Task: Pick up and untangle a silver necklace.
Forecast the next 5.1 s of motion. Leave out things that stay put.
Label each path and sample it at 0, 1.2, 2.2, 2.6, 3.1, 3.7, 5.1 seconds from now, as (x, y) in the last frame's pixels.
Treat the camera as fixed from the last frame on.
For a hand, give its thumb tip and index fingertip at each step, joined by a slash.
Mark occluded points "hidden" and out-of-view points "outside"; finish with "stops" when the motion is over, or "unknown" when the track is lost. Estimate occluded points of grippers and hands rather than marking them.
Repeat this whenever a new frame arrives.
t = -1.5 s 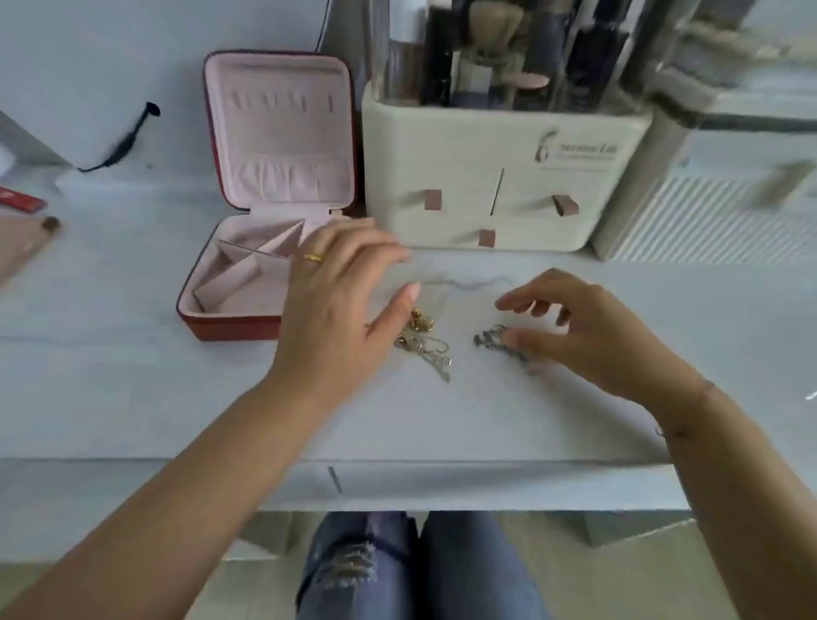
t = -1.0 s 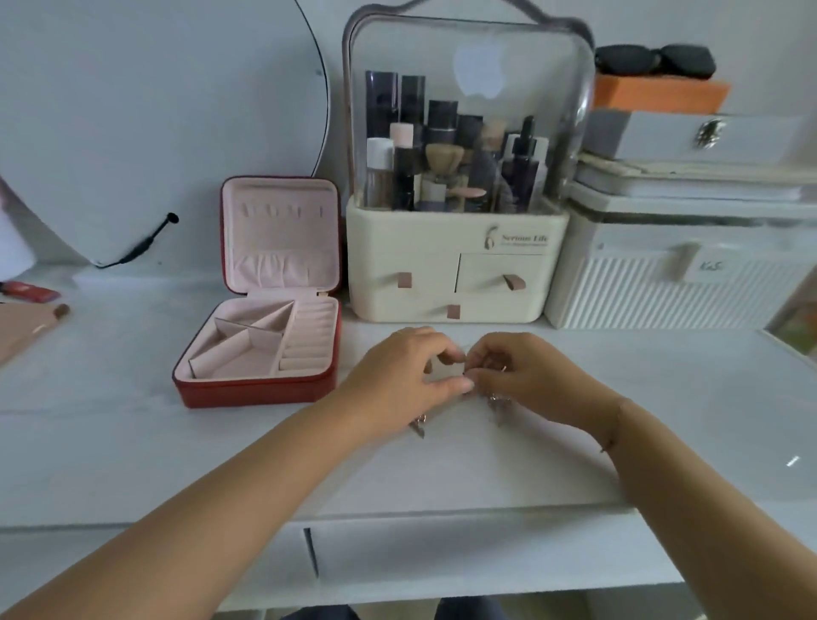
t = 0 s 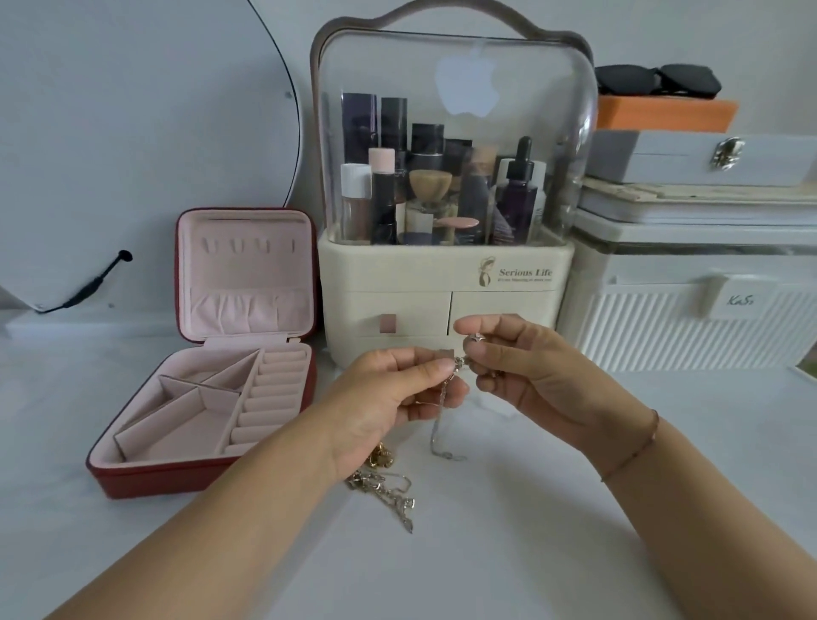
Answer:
silver chain necklace: (453, 377) (445, 369) (440, 375) (457, 365) (482, 355) (460, 356) (449, 338)
left hand: (453, 365)/(462, 365) (433, 346)/(443, 357) (441, 342)/(449, 375) (468, 379)/(462, 385) (434, 349)/(443, 356) (423, 349)/(418, 357) (435, 350)/(449, 358)
right hand: (471, 353)/(452, 331) (461, 364)/(456, 357) (459, 352)/(458, 362) (478, 334)/(470, 333) (481, 326)/(483, 331) (493, 324)/(488, 328) (484, 324)/(483, 333)

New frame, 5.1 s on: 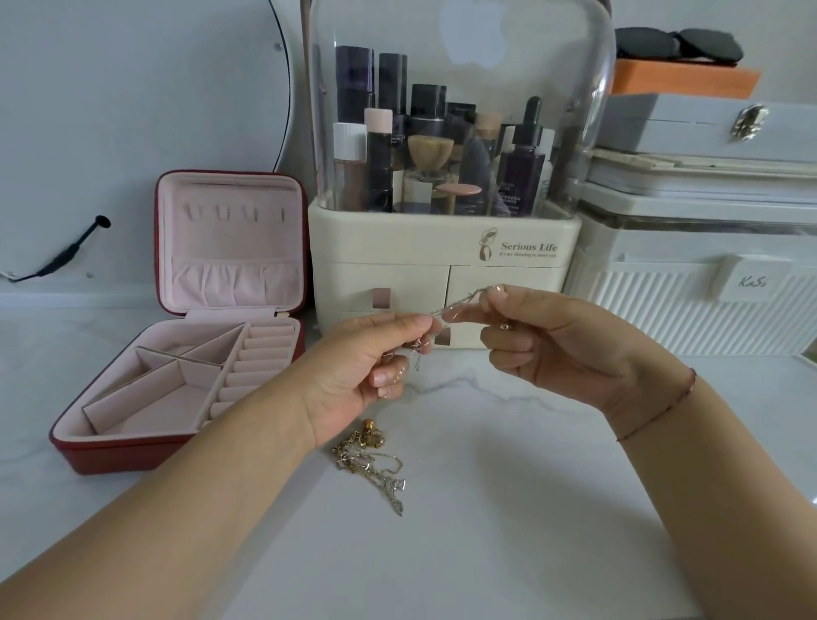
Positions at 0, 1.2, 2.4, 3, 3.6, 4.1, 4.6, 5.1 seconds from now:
silver chain necklace: (447, 313) (463, 315) (446, 350) (439, 359) (449, 355) (448, 352) (467, 324) (479, 321)
left hand: (432, 326)/(446, 334) (440, 341)/(444, 336) (443, 338)/(457, 352) (437, 346)/(449, 354) (451, 353)/(455, 349) (439, 337)/(445, 346) (415, 318)/(420, 321) (422, 327)/(424, 332)
right hand: (485, 299)/(483, 308) (487, 291)/(475, 305) (460, 305)/(448, 334) (453, 349)/(443, 346) (460, 355)/(448, 343) (453, 347)/(460, 354) (503, 297)/(503, 297) (518, 290)/(513, 292)

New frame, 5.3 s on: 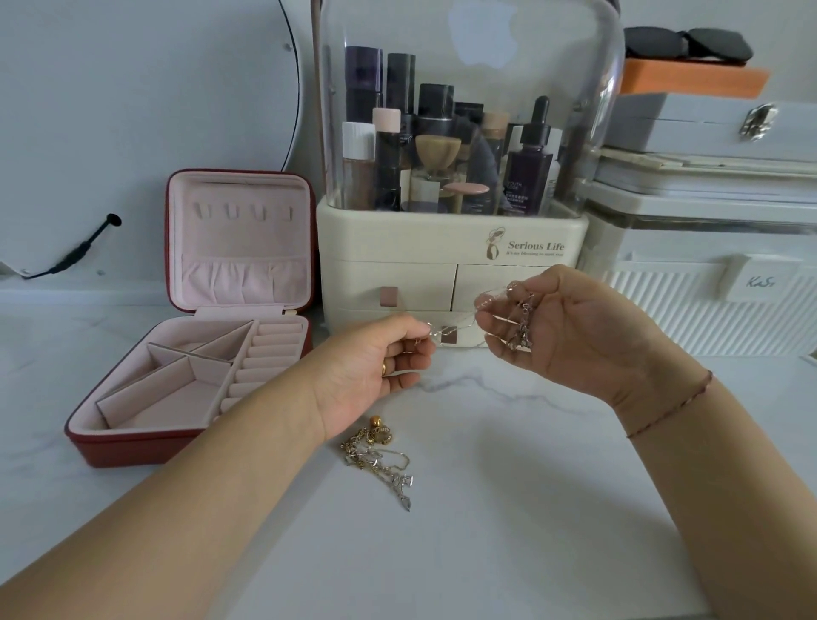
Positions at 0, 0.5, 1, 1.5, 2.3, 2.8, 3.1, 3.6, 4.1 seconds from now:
silver chain necklace: (485, 322) (471, 334) (470, 332) (467, 361) (457, 363) stops
left hand: (428, 328)/(434, 333) (403, 306)/(413, 307) (426, 306)/(424, 319) (464, 337)/(478, 351) (462, 343)/(476, 344) (457, 342)/(461, 343) (455, 344)/(463, 348) (453, 339)/(463, 346) (455, 343)/(462, 353)
right hand: (521, 291)/(515, 296) (493, 306)/(503, 309) (480, 322)/(483, 331) (469, 342)/(440, 335) (479, 332)/(460, 307) (470, 346)/(461, 344) (471, 337)/(456, 335) (464, 347)/(458, 347) (458, 347)/(455, 352)

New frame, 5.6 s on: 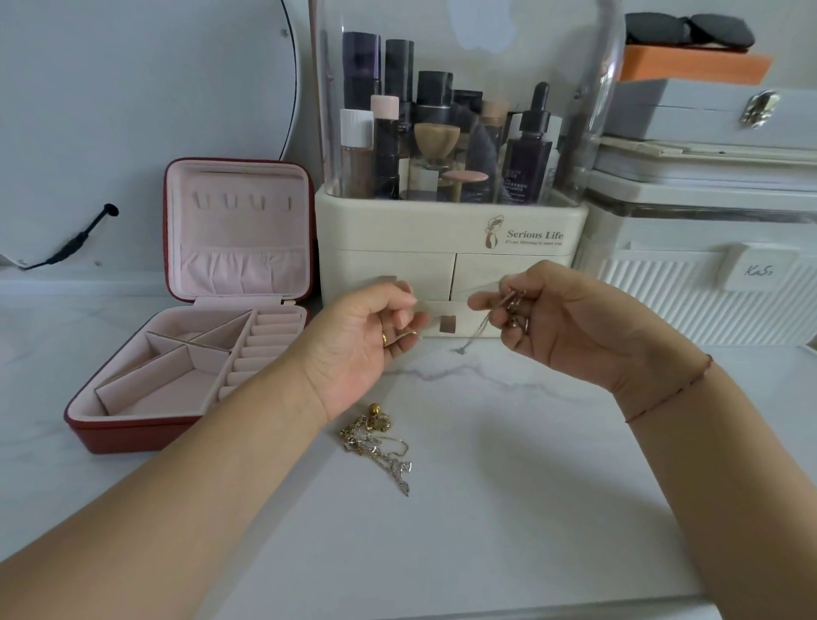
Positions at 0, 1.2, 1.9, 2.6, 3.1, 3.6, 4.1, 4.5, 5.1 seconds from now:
silver chain necklace: (485, 320) (463, 341) (458, 348) (454, 345) (446, 330) stops
left hand: (415, 299)/(407, 293) (459, 316)/(464, 325) (456, 327)/(460, 324) (451, 318)/(458, 329) (438, 312)/(456, 327) (454, 321)/(466, 331) (445, 329)/(459, 340) (445, 323)/(446, 331) (444, 323)/(448, 335)
right hand: (501, 288)/(501, 284) (475, 320)/(453, 308) (465, 341)/(454, 328) (456, 336)/(456, 340) (472, 319)/(488, 329) (453, 339)/(445, 328) (468, 318)/(465, 321) (464, 313)/(461, 315) (464, 312)/(461, 314)

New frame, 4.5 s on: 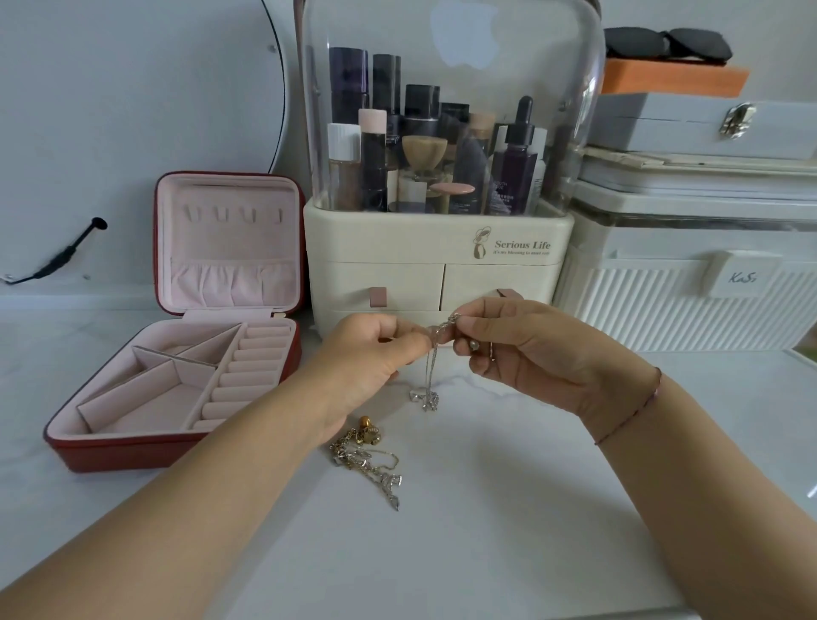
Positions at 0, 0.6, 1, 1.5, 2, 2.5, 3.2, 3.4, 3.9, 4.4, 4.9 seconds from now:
silver chain necklace: (438, 345) (438, 346) (447, 345) (480, 330) (460, 346) (439, 350) (436, 354) (437, 354) (446, 361) (440, 354) (435, 361)
left hand: (434, 333)/(436, 341) (434, 333)/(437, 345) (421, 328)/(432, 336) (401, 333)/(396, 339) (451, 331)/(448, 329) (441, 325)/(453, 328) (436, 335)/(443, 335) (442, 331)/(444, 336) (448, 339)/(454, 346) (446, 341)/(450, 343) (442, 323)/(448, 337)
right hand: (453, 324)/(450, 326) (453, 322)/(450, 324) (451, 324)/(450, 334) (490, 298)/(485, 302) (468, 317)/(462, 315) (448, 323)/(447, 338) (445, 341)/(432, 342) (444, 340)/(431, 342) (438, 345)/(451, 357) (450, 333)/(455, 341) (434, 345)/(432, 354)

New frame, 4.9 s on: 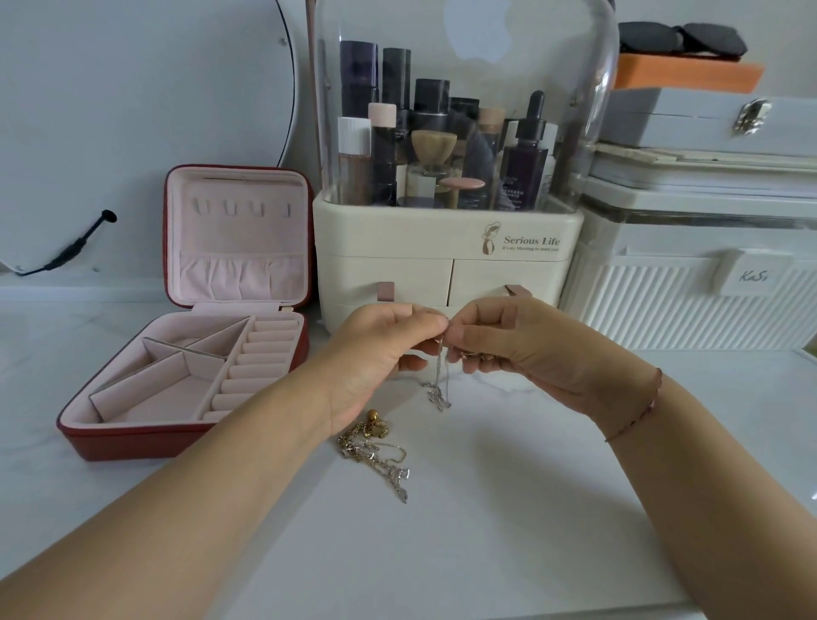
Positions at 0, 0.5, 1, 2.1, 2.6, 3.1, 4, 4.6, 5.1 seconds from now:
silver chain necklace: (443, 355) (458, 360) (455, 350) (470, 306) (470, 299) (479, 298) (484, 299) (467, 283) (476, 292)
left hand: (450, 318)/(456, 332) (462, 336)/(465, 348) (419, 278)/(399, 313) (393, 267)/(395, 290) (387, 266)/(388, 286) (399, 270)/(409, 294) (394, 258)/(400, 279) (369, 254)/(388, 267) (414, 292)/(426, 309)
right hand: (442, 340)/(440, 349) (454, 326)/(464, 332) (463, 323)/(463, 321) (526, 284)/(523, 278) (541, 282)/(522, 281) (545, 273)/(528, 272) (525, 245)/(523, 270) (494, 267)/(481, 289) (502, 249)/(486, 260)

